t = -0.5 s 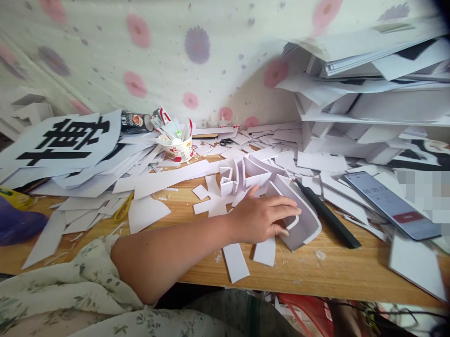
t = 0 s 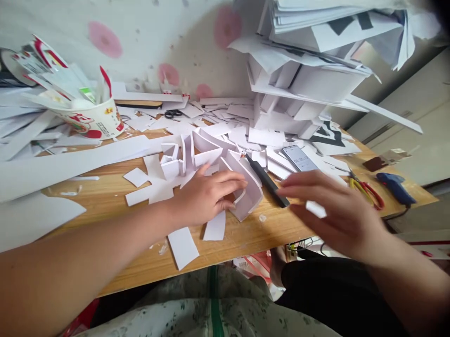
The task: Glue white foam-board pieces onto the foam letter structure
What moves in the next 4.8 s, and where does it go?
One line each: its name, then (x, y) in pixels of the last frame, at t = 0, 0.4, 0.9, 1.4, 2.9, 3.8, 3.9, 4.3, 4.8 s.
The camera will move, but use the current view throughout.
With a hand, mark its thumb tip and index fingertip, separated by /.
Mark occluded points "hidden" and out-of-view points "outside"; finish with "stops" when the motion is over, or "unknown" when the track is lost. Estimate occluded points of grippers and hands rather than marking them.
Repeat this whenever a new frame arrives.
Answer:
left hand: (234, 202)/(246, 188) (233, 198)/(247, 188) (231, 194)/(247, 184) (214, 189)/(227, 199) (228, 203)/(230, 209) (233, 201)/(235, 200) (232, 201)/(234, 200) (232, 200)/(226, 208) (231, 200)/(231, 203)

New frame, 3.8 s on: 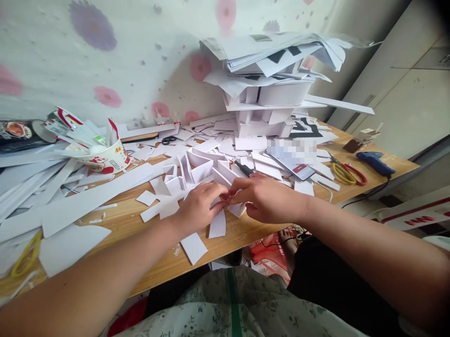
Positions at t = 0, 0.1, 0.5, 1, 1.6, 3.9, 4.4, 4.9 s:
left hand: (227, 199)/(228, 198) (226, 200)/(228, 199) (226, 199)/(223, 207) (226, 200)/(227, 203) (226, 201)/(231, 200) (228, 199)/(230, 205) (229, 205)/(232, 211) (230, 209)/(231, 206)
right hand: (252, 204)/(227, 207) (250, 203)/(227, 207) (252, 205)/(227, 206) (240, 202)/(231, 201) (232, 195)/(236, 194) (230, 197)/(235, 202) (226, 195)/(238, 198) (225, 196)/(237, 199)

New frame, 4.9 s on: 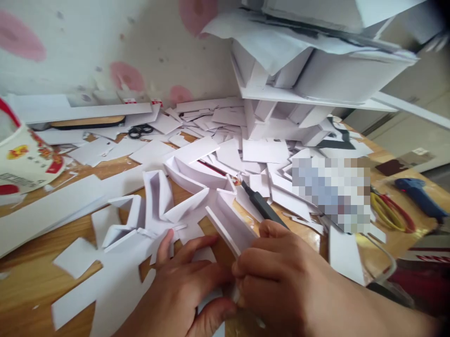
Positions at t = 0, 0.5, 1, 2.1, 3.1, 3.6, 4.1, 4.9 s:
left hand: (235, 303)/(236, 285) (216, 289)/(224, 266) (223, 290)/(228, 273) (236, 288)/(239, 296) (236, 292)/(241, 298) (236, 293)/(240, 294) (236, 292)/(238, 293) (236, 290)/(242, 290)
right hand: (231, 304)/(258, 312) (234, 295)/(249, 301) (233, 289)/(251, 301) (240, 292)/(252, 303) (241, 293)/(252, 305) (239, 292)/(252, 308) (242, 291)/(252, 307) (243, 289)/(253, 304)

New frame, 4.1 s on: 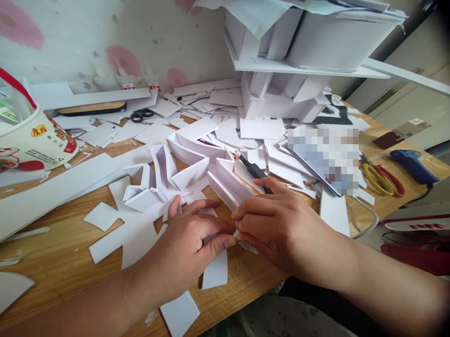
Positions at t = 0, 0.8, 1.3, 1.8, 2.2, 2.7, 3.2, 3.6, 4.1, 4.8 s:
left hand: (235, 234)/(237, 239) (234, 233)/(241, 237) (236, 233)/(241, 238) (235, 233)/(228, 243) (234, 235)/(218, 247) (235, 234)/(230, 243) (214, 228)/(226, 236) (217, 232)/(230, 241) (226, 237)/(231, 244) (232, 235)/(230, 245)
right hand: (238, 228)/(247, 240) (239, 226)/(247, 238) (239, 229)/(244, 235) (259, 221)/(247, 213) (266, 206)/(253, 195) (261, 266)/(244, 235) (250, 242)/(240, 237) (233, 234)/(246, 247) (232, 231)/(241, 240) (240, 230)/(246, 237)

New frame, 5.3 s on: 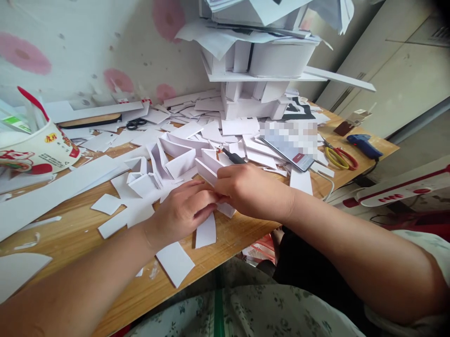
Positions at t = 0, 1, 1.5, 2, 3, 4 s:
smartphone: (288, 150) (288, 150) (283, 142) (331, 131) (305, 130) (305, 130)
left hand: (216, 202)/(221, 204) (210, 197)/(212, 204) (210, 195)/(214, 204) unknown
right hand: (223, 192)/(225, 201) (324, 177)/(301, 160) (285, 151)/(293, 133) (335, 140)/(342, 134) unknown

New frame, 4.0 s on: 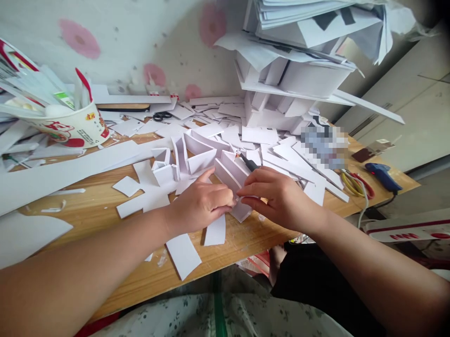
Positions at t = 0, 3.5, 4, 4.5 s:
small rectangular white foam-board piece: (121, 152) (89, 158) (100, 159) (65, 121)
left hand: (230, 203)/(229, 209) (230, 213)/(230, 213) (230, 212)/(230, 215) (228, 205)/(228, 209)
right hand: (243, 198)/(237, 197) (130, 172)/(100, 157) (127, 158)/(117, 151) (117, 137)/(113, 131)

